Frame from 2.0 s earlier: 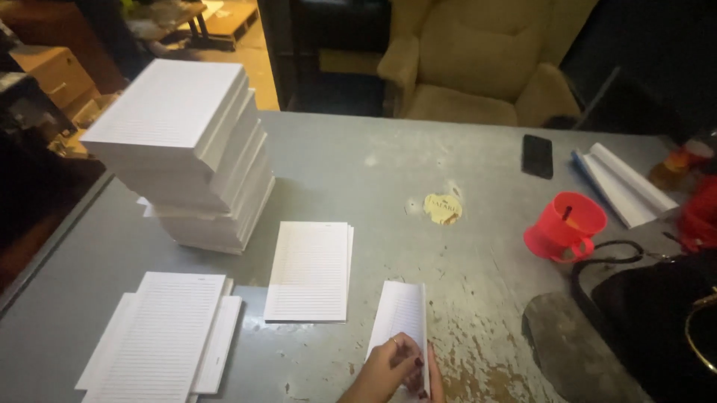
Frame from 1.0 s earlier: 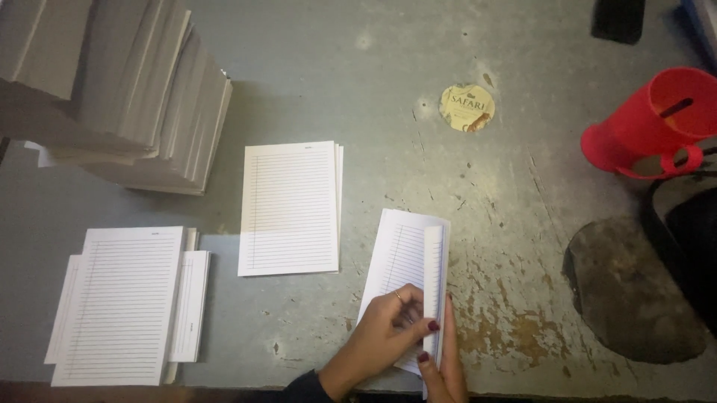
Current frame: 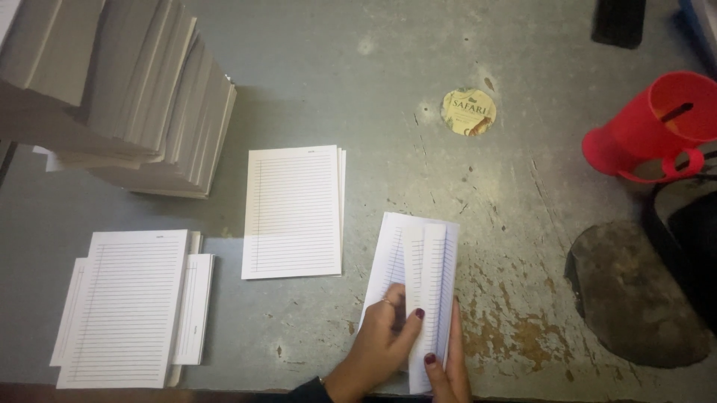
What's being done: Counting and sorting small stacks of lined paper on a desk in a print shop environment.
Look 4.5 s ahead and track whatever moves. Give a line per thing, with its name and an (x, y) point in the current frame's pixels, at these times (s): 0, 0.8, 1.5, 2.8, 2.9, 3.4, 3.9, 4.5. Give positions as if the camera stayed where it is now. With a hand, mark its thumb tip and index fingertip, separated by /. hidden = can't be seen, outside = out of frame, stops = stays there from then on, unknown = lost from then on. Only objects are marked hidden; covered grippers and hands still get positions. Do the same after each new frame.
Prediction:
left hand: (420, 311)/(422, 287) (439, 333)/(437, 313) (422, 321)/(414, 273) (432, 329)/(435, 308) (432, 327)/(430, 295) (435, 334)/(437, 315) (430, 329)/(435, 309) (438, 336)/(438, 322)

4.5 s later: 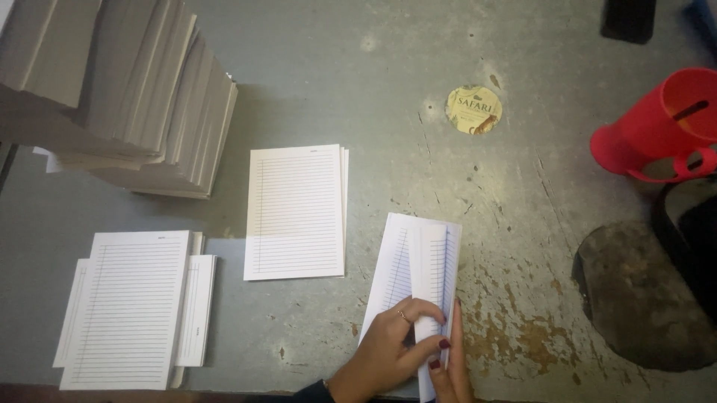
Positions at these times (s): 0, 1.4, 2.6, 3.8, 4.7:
left hand: (442, 337)/(443, 323) (424, 328)/(431, 311) (438, 335)/(441, 328) stops

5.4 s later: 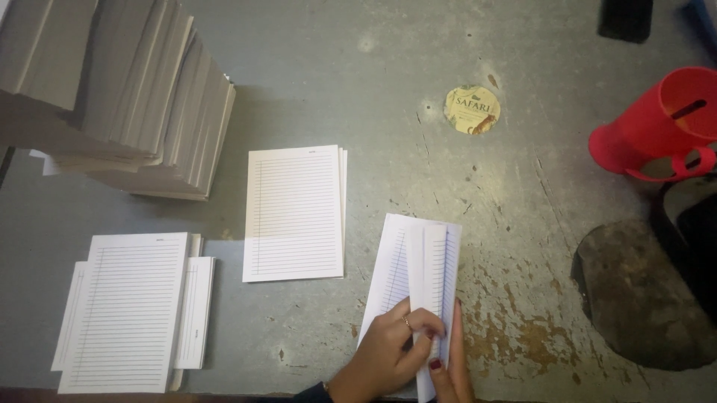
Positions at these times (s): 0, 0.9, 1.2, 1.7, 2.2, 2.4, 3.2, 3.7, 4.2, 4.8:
left hand: (427, 333)/(441, 335) (442, 339)/(441, 336) (438, 336)/(441, 333) (428, 333)/(438, 318) (444, 341)/(441, 333) (444, 339)/(442, 334) (422, 331)/(441, 330) (445, 341)/(443, 335) stops

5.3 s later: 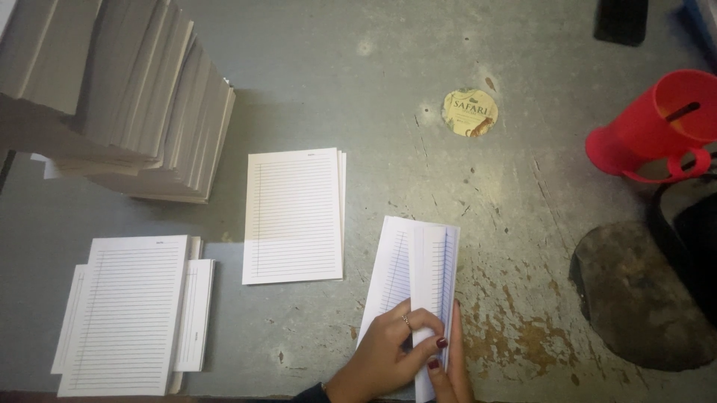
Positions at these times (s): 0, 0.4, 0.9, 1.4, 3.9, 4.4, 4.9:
loose batch of lined sheets: hidden hidden hidden hidden (575, 288) (581, 296) (595, 298)
left hand: (440, 337)/(442, 336) (430, 338)/(432, 297) (444, 343)/(439, 329) (441, 339)/(439, 330) (632, 323)/(662, 308) (655, 340)/(669, 325) (467, 337)/(483, 336)

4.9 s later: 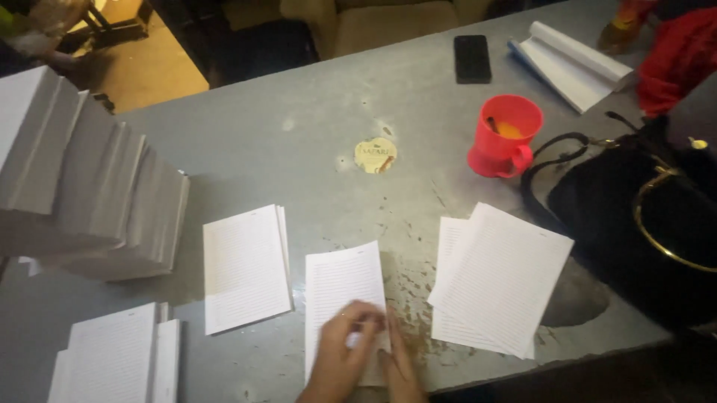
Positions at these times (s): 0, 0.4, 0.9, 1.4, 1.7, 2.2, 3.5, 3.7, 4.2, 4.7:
left hand: (377, 323)/(391, 320) (354, 323)/(358, 337) (365, 335)/(360, 332) (365, 334)/(361, 331) (362, 335)/(359, 332) (359, 332)/(358, 331) (352, 330)/(356, 315) (351, 329)/(355, 311) (356, 335)/(357, 320) (355, 334)/(357, 319)

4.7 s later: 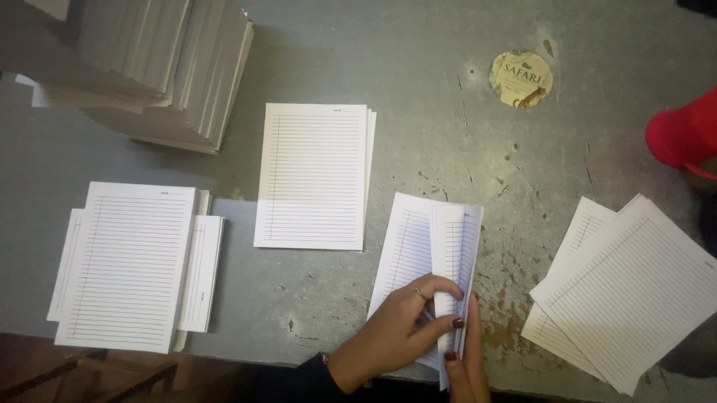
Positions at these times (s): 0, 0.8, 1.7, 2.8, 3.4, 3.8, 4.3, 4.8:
left hand: (456, 319)/(461, 300) (455, 317)/(460, 299) (458, 314)/(460, 298) (458, 318)/(459, 309) (455, 315)/(459, 305) (451, 313)/(456, 275) (461, 323)/(459, 307) (457, 318)/(458, 306)

